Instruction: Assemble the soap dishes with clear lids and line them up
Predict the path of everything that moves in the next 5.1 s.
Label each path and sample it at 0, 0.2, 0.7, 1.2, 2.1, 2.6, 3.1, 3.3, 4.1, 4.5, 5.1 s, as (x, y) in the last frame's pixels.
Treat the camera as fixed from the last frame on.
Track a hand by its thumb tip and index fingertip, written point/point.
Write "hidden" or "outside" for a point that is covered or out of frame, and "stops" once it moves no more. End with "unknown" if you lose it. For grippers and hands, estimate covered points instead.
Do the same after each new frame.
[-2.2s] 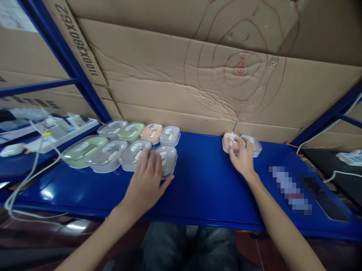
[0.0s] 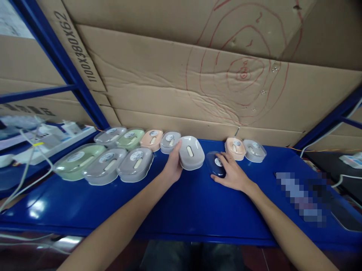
gray soap dish: (191, 153) (194, 155) (210, 158) (222, 152) (219, 157) (218, 156) (218, 150) (207, 156) (197, 157) (189, 154) (202, 163)
cream soap dish tray: hidden hidden hidden (198, 157) (190, 155) (197, 156) (198, 158) (198, 163) hidden hidden hidden
left hand: (184, 139)/(189, 142) (183, 141)/(194, 147) (203, 149)/(207, 143) (191, 143)/(201, 145) (184, 142)/(195, 145) (198, 146)/(195, 145) (195, 146)/(202, 149) (197, 149)/(207, 150) (204, 153)/(199, 148) (194, 145)/(192, 142) (202, 152)/(203, 145)
right hand: (211, 176)/(214, 154) (208, 173)/(215, 148) (204, 172)/(209, 149) (227, 154)/(218, 147) (218, 160)/(224, 150) (216, 161)/(225, 152) (220, 158)/(221, 144) (209, 167)/(210, 148) (200, 174)/(203, 150) (209, 169)/(211, 155) (208, 167)/(216, 145)

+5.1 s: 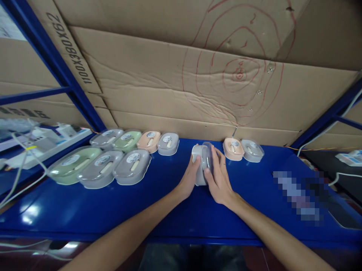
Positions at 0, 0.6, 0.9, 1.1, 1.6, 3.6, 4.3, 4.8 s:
gray soap dish: (200, 164) (199, 164) (199, 165) (199, 163) (200, 160) (203, 157) (202, 158) (208, 154)
clear lid with sticker: (208, 161) (205, 163) (204, 163) (201, 161) (203, 160) (203, 156) (202, 156) (208, 152)
left hand: (200, 153)/(201, 146) (198, 153)/(199, 146) (200, 155)/(200, 146) (209, 161)/(201, 147) (198, 159)/(198, 154) (198, 150)/(196, 156) (198, 150)/(196, 155) (207, 148)/(203, 153)
right hand: (205, 168)/(213, 146) (205, 171)/(210, 148) (204, 172)/(209, 149) (203, 174)/(208, 150) (209, 159)/(207, 155) unknown

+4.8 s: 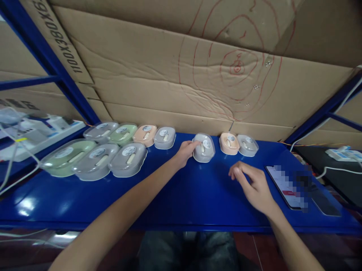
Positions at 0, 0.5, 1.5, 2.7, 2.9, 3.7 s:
gray soap dish: (204, 148) (215, 142) stops
clear lid with sticker: (204, 146) (215, 140) stops
gray soap dish: (165, 138) (165, 138) (161, 138) (193, 144) (192, 146) (198, 145)
left hand: (204, 142)/(200, 147) (210, 135)/(206, 140) (184, 138)/(174, 126) (196, 154)/(192, 136) (195, 157)/(190, 139) (198, 156)/(197, 135)
right hand: (234, 169)/(235, 182) (225, 149)/(227, 143) (236, 143)/(242, 136) (198, 157)/(200, 146) (197, 158)/(197, 150) (207, 147)/(204, 142)

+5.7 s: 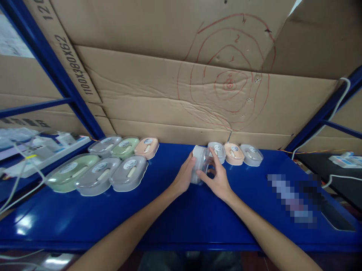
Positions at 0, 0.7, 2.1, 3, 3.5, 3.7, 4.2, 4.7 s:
gray soap dish: (199, 165) (199, 165) (209, 163) (202, 168) (198, 165) (201, 168) stops
right hand: (198, 170)/(208, 147) (197, 171)/(209, 147) (207, 162)/(217, 144) (202, 169)/(212, 148) (209, 163)/(213, 146) (203, 167)/(211, 148) (206, 170)/(213, 150) unknown

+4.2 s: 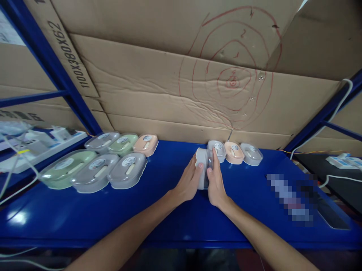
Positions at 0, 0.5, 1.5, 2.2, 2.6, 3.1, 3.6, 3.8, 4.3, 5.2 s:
gray soap dish: (203, 168) (209, 169) (204, 159) (197, 155) (202, 151) stops
peach soap dish: (145, 145) (145, 145) (145, 145) (145, 145) (145, 145) (145, 145) (169, 146) (173, 148) (187, 144) (202, 155)
clear lid with sticker: (145, 142) (145, 142) (145, 142) (145, 142) (145, 142) (145, 142) (169, 144) (173, 146) (188, 142) (206, 154)
left hand: (203, 161)/(209, 152) (204, 163)/(206, 151) (199, 153)/(196, 152) (192, 152)/(187, 146) (199, 161)/(202, 148) (179, 146)/(171, 136) (177, 152)/(170, 143) (181, 155)/(176, 144) (194, 154)/(189, 136) (195, 145)/(206, 148)

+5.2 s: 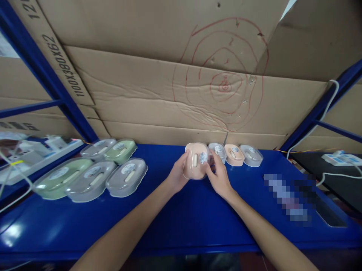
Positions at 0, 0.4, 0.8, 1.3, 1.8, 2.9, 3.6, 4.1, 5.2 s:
peach soap dish: (196, 160) (194, 165) (192, 163) (182, 154) (191, 164) (194, 166) (208, 159) hidden (193, 164)
clear lid with sticker: (200, 160) (201, 164) (203, 162) (220, 152) (208, 162) (201, 166) (218, 156) hidden (204, 161)
right hand: (204, 164)/(206, 151) (193, 171)/(205, 148) (200, 168)/(206, 151) (232, 149)/(215, 149) (213, 158)/(207, 150) (192, 174)/(205, 151) (216, 155)/(208, 150) unknown

